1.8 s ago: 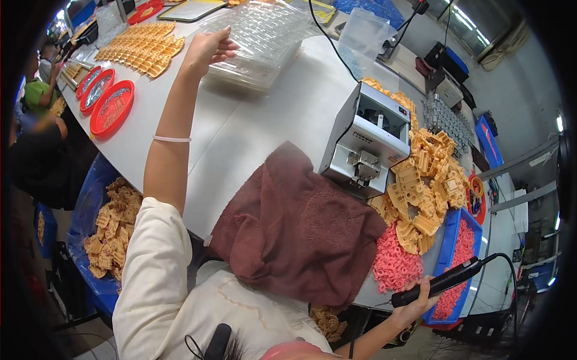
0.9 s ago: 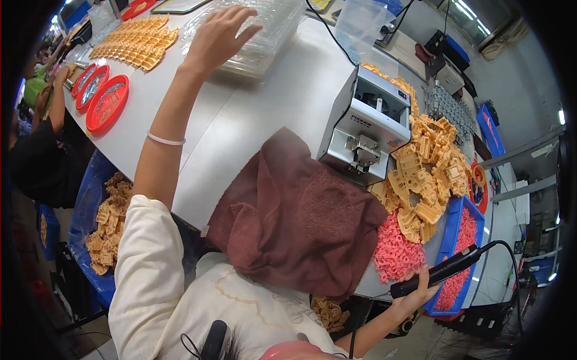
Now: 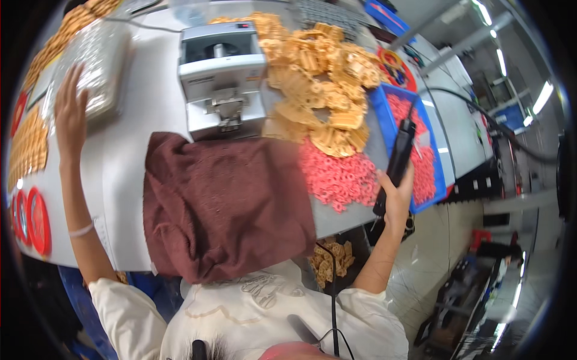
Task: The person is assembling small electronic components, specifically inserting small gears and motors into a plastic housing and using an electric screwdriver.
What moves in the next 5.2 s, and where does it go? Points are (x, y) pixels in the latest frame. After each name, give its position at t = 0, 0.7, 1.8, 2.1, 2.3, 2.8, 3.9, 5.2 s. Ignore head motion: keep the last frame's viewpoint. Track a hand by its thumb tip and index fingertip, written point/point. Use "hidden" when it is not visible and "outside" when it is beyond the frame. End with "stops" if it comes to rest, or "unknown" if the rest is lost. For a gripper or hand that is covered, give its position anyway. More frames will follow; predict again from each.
black electric screwdriver: (397, 166) (371, 136) (372, 143) stops
black bin of yellow parts: (334, 261) (334, 261) (334, 250) (338, 248) (333, 249) (333, 249) (333, 249) hidden
left hand: (84, 88)/(80, 65) (62, 214)/(57, 201) (95, 240)/(104, 236) (96, 251)/(104, 244) (105, 264)/(118, 267) (147, 286)/(140, 278) outside (308, 2)/(303, 10)
right hand: (382, 168)/(405, 152) (368, 154)/(383, 138) (297, 262)/(297, 259) (314, 243)/(315, 240) (341, 236)/(341, 233) (384, 226)/(385, 220) (383, 36)/(384, 49) (343, 19)/(338, 24)

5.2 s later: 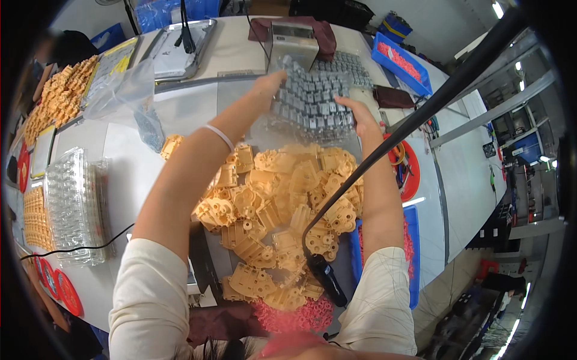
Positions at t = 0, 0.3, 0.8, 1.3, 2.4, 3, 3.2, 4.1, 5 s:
clear tray of small motors: (311, 103) (304, 88) (193, 147) (139, 280) (127, 329) (120, 295) (126, 295) stops
left hand: (288, 75)/(285, 82) (282, 48)/(281, 59) (155, 92)/(167, 109) (90, 282)/(110, 275) (103, 330)/(118, 322) (97, 288)/(109, 284) (99, 289)/(98, 282) (117, 281)/(105, 260) (121, 300)/(107, 271)
right hand: (336, 97)/(332, 99) (339, 80)/(336, 80) (256, 94)/(249, 101) (171, 269)/(187, 224) (132, 337)/(138, 310) (134, 311)/(142, 296) (161, 320)/(163, 299) (369, 253)/(368, 237) (264, 127)/(268, 121)

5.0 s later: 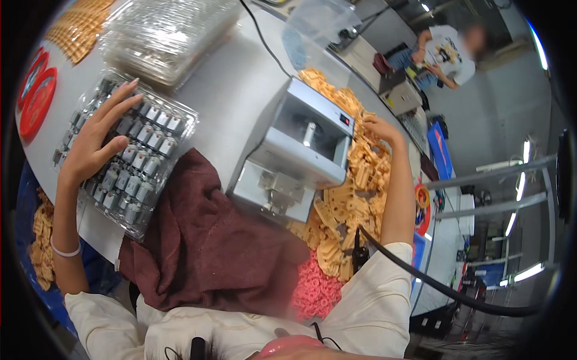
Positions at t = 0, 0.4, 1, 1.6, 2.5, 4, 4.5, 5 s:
yellow plastic housing: hidden hidden hidden hidden hidden (337, 280) (228, 266) (239, 276)
small grey motor: hidden hidden hidden hidden hidden (87, 138) (161, 207) (251, 260)
left hand: (129, 144)/(138, 99) (132, 139)/(138, 93) (131, 141)/(136, 94) (133, 145)/(137, 97) (106, 121)/(114, 106) (76, 146)/(76, 124) (178, 263)/(190, 253) (255, 271)/(271, 253)
right hand: (362, 125)/(362, 124) (359, 150)/(361, 142) (356, 143)/(358, 121) (313, 99)/(316, 86) (402, 258)/(407, 238) (371, 280)/(368, 272) (267, 266)/(265, 251) (299, 312)/(303, 301)

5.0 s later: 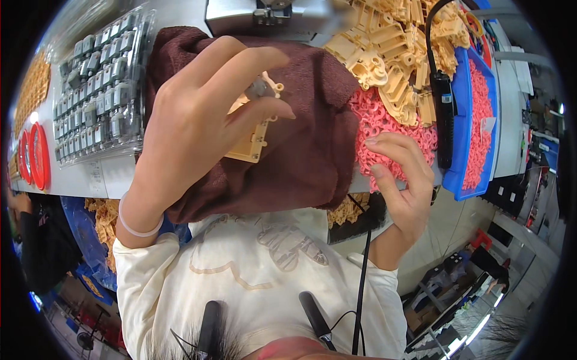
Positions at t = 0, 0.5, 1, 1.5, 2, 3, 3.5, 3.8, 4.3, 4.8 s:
black electric screwdriver: (444, 119) (444, 119) (444, 119) (444, 119) (444, 119) (444, 119) (444, 119) (444, 119) (447, 99) (473, 113)
yellow plastic housing: (251, 121) (245, 117) (248, 108) (246, 107) (260, 108) (263, 104) (260, 103) (264, 93) (269, 101) (271, 103)
small grey motor: (258, 89) (259, 92) (261, 94) (261, 91) (275, 93) (274, 75) (275, 76) (278, 75) (280, 76) (283, 74)
pink plastic retaining ring: hidden hidden hidden hidden (407, 101) (270, 79) (278, 78) (278, 75) (280, 76) (283, 75)
left hand: (276, 107)/(280, 63) (287, 115)/(270, 93) (261, 142)/(261, 65) (243, 159)/(276, 67) (245, 154)/(283, 71) (271, 147)/(263, 43) (271, 145)/(263, 41) (283, 128)/(274, 36) (279, 85)/(277, 68) (284, 82)/(282, 65)
right hand: (373, 166)/(373, 145) (376, 167)/(376, 148) (391, 127)/(391, 113) (381, 108)/(380, 105) (401, 100)/(405, 96) (279, 87)/(277, 77) (282, 90)/(281, 65) (407, 76)/(438, 55) (433, 88)/(453, 71) (465, 113)/(485, 110)

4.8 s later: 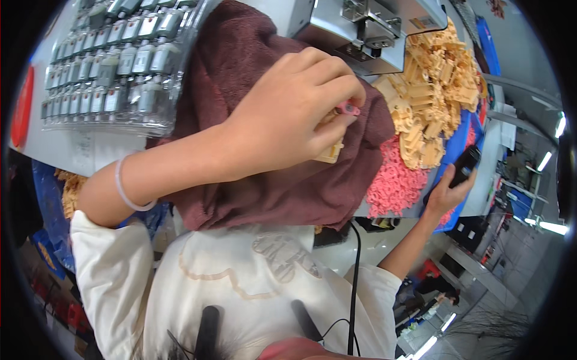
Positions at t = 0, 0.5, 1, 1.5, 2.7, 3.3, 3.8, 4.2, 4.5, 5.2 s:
black electric screwdriver: (463, 168) (508, 98) (458, 37) (422, 12) (473, 128) (464, 138) (460, 141) (461, 142) (477, 121) (454, 42)
yellow plastic housing: (330, 130) (335, 145) (336, 149) (336, 150) (338, 148) hidden hidden hidden hidden hidden
left hand: (347, 115)/(353, 101) (341, 117)/(352, 104) (344, 121)/(355, 106) (343, 121)/(355, 106) (338, 119)/(354, 103) (334, 119)/(350, 105) (336, 116)/(350, 102) (334, 117)/(350, 103) (335, 119)/(351, 104) (323, 122)/(339, 106)

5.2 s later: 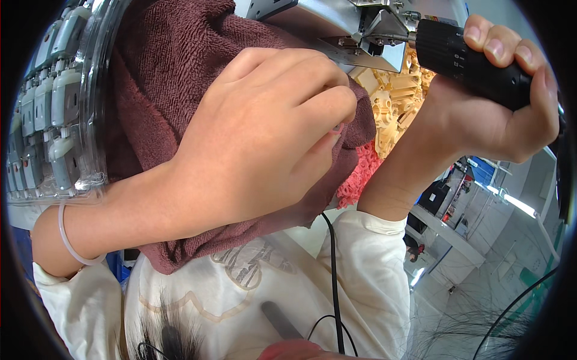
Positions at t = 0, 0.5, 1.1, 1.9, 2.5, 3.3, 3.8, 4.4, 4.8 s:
black electric screwdriver: (494, 75) (498, 63) (500, 79) (492, 183) (479, 189) (488, 235) (466, 217) (376, 99) (340, 90)
left hand: (308, 130)/(334, 115) (335, 133)/(355, 118) (335, 128)/(357, 113) (339, 129)/(357, 112) (340, 131)/(352, 116) (334, 165)/(361, 110) (108, 332)/(53, 308) unknown
right hand: (542, 100)/(529, 80) (545, 95)/(533, 76) (546, 110)/(535, 94) (542, 211)/(531, 187) (531, 228)/(544, 193) (508, 236)/(528, 197) (482, 220)/(497, 193) (374, 119)/(426, 91) (427, 91)/(423, 81)

